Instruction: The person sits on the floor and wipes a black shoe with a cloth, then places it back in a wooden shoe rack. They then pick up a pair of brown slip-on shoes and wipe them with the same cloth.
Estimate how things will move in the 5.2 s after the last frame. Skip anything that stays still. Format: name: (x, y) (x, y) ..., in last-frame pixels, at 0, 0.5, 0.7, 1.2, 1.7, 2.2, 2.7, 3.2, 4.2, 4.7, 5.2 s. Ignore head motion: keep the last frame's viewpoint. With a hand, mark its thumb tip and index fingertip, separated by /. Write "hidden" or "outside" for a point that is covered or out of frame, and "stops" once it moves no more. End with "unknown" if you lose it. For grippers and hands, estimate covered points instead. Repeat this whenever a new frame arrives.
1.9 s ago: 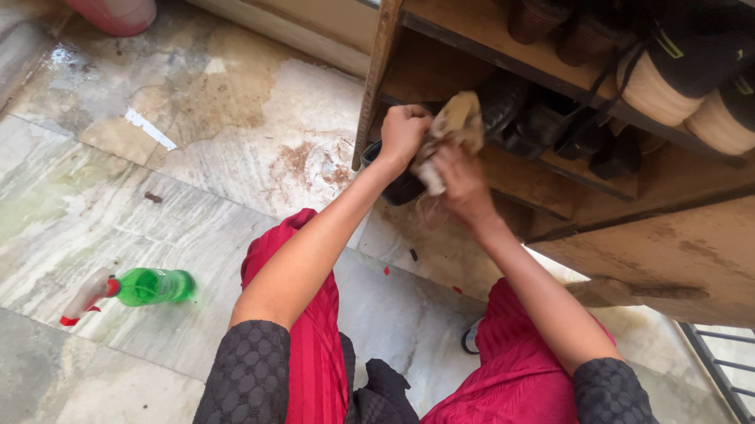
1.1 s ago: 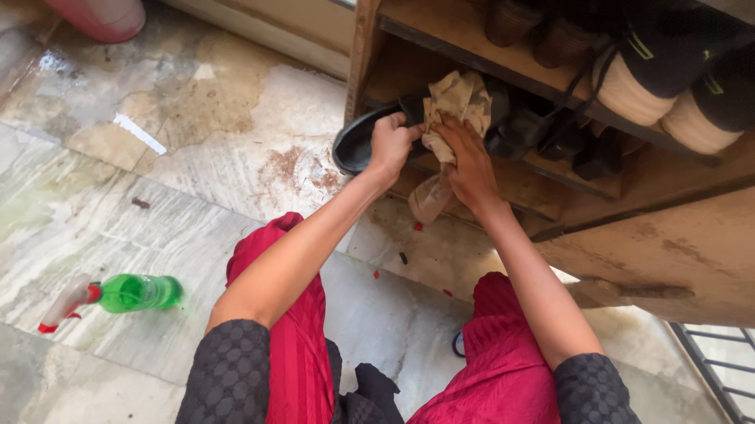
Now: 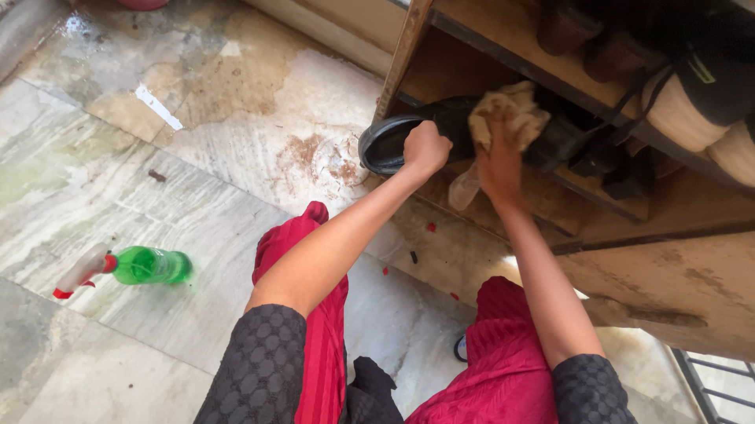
beige cleaning cloth: (503, 125) (476, 123) (500, 124) (499, 122) (471, 123) (508, 125) (482, 118) (506, 119) (491, 128) (477, 158) (462, 243)
left hand: (448, 141)/(435, 142) (439, 141)/(434, 141) (440, 139)/(434, 139) (449, 134)/(443, 135) (449, 131)/(444, 135) (450, 127)/(447, 131) (453, 128)/(450, 134) (455, 124)/(448, 129) (456, 127)/(448, 135) (462, 117)/(469, 124) (461, 121)/(468, 125)
right hand: (477, 140)/(491, 103) (451, 155)/(452, 117) (469, 144)/(480, 104) (467, 116)/(478, 93) (442, 106)/(447, 95) (483, 104)/(507, 83) (466, 139)/(473, 110) (474, 128)/(484, 96) (469, 147)/(484, 117) (465, 177)/(475, 149) (495, 210)/(488, 203)

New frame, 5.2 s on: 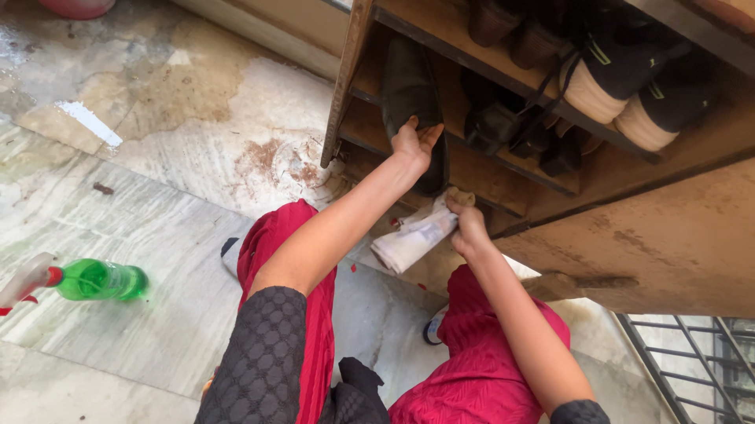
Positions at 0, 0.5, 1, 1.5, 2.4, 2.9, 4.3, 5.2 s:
black leather shoe: (413, 113) (420, 112) (423, 115) (426, 114) (431, 101) (429, 100) (423, 95) (423, 94)
beige cleaning cloth: (422, 231) (416, 217) (433, 221) (438, 217) (451, 186) (456, 174) (433, 180) (437, 180)
left hand: (413, 117)/(420, 120) (427, 117)/(434, 122) (445, 195)/(432, 183) (433, 196)/(444, 168) (447, 153)/(450, 143) (447, 152)/(446, 147) (436, 157)/(437, 146) (445, 152)/(442, 140)
right hand: (450, 197)/(444, 192) (434, 180)/(432, 183) (451, 176)/(452, 177) (455, 169)/(454, 166) (481, 151)/(477, 145) (472, 141)/(470, 137) (447, 157)/(452, 147) (444, 171)/(451, 162)

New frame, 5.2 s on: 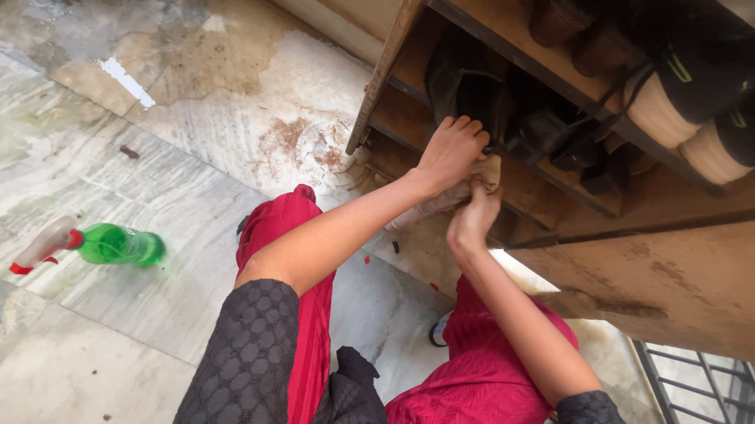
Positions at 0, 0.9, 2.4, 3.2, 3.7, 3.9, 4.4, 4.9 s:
beige cleaning cloth: (467, 186) (463, 186) (459, 192) (485, 171) (462, 185) (460, 189) (469, 177) (454, 187)
right hand: (477, 177)/(484, 169) (501, 154)/(494, 143) (501, 146)/(485, 136) (480, 164)/(485, 153) (495, 147)/(490, 140) (499, 145)/(492, 136) (475, 164)/(478, 160) (486, 155)/(482, 148)

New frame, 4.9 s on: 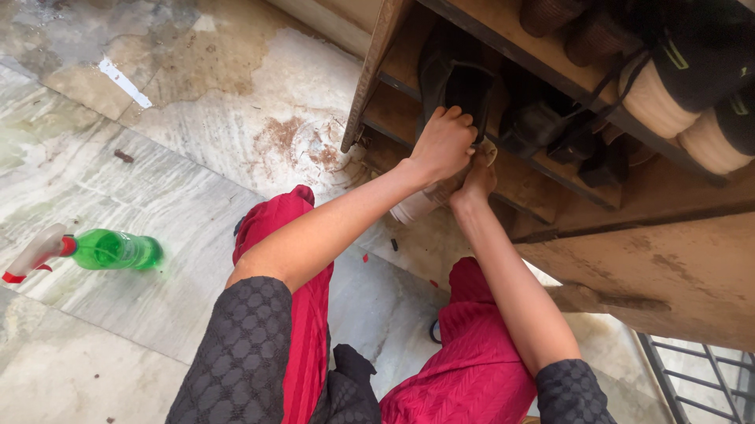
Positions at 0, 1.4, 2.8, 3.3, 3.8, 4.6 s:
beige cleaning cloth: (448, 184) (451, 184) (457, 187) (468, 175) (451, 190) (455, 176)
left hand: (470, 151)/(467, 143) (468, 159)/(464, 150) (471, 153)/(481, 147) (466, 160)/(478, 151) (469, 158)/(471, 148) (446, 165)/(449, 156)
right hand: (480, 151)/(476, 144) (481, 152)/(482, 137) (483, 163)/(487, 146) (470, 167)/(471, 156) (470, 169)/(479, 149) (476, 139)/(478, 112)

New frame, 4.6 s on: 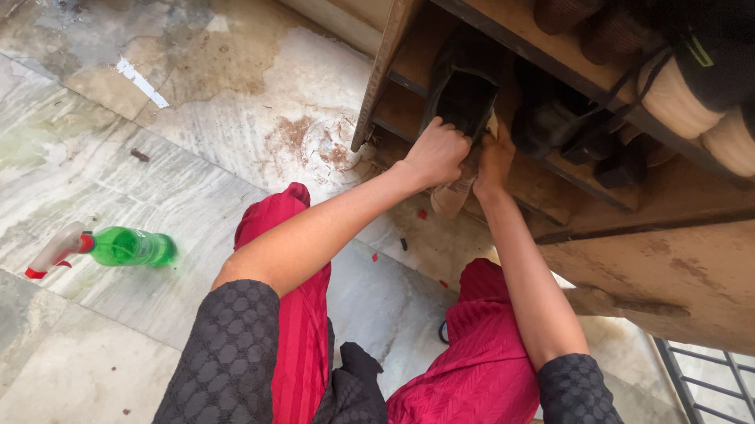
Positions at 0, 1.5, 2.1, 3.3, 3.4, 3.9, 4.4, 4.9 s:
black leather shoe: (462, 94) (459, 104) (461, 106) (451, 111) stops
beige cleaning cloth: (462, 174) (451, 162) (473, 133) (514, 117) (529, 112) (485, 107) (527, 112) (483, 108)
left hand: (453, 163)/(456, 155) (457, 131)/(456, 120) (443, 112)/(446, 120) (453, 128)/(429, 119) (451, 128)/(429, 119) (451, 123)/(435, 123) (454, 129)/(433, 121) (449, 124)/(433, 121)
right hand: (484, 138)/(486, 110) (465, 143)/(479, 118) (457, 139)/(460, 107) (493, 119)/(493, 84) (502, 116)/(507, 79) (444, 107)/(443, 84) (492, 93)/(528, 70) (444, 99)/(449, 80)

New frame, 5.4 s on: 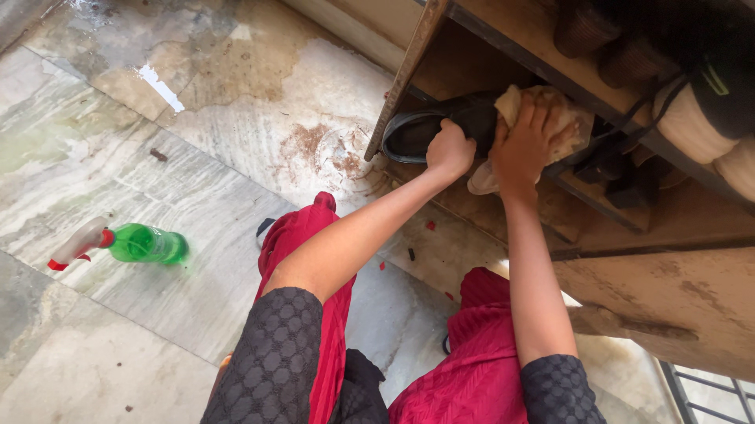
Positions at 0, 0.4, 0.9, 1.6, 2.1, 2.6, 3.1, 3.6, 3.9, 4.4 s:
black leather shoe: (472, 127) (468, 123) (470, 122) (471, 122) (461, 120) (464, 113) (467, 113) (464, 120) (470, 118) (482, 126)
beige cleaning cloth: (540, 130) (525, 133) (535, 122) (542, 118) (510, 112) (467, 164) (490, 143) (466, 181) (447, 213) (466, 213)
left hand: (470, 140)/(450, 132) (470, 136)/(449, 127) (473, 133)/(451, 125) (460, 150)/(459, 149) (468, 134)/(467, 133) (476, 124)/(470, 126) (490, 122)/(479, 129) (493, 129)/(485, 135) (497, 137)/(489, 138) (487, 122)/(475, 140)
right hand: (501, 121)/(528, 94) (475, 140)/(508, 112) (496, 131)/(513, 96) (509, 110)/(527, 78) (495, 109)/(508, 88) (456, 159)/(483, 137) (496, 131)/(508, 105) (458, 166)/(495, 150) (471, 177)/(475, 168) (487, 180)/(487, 175)

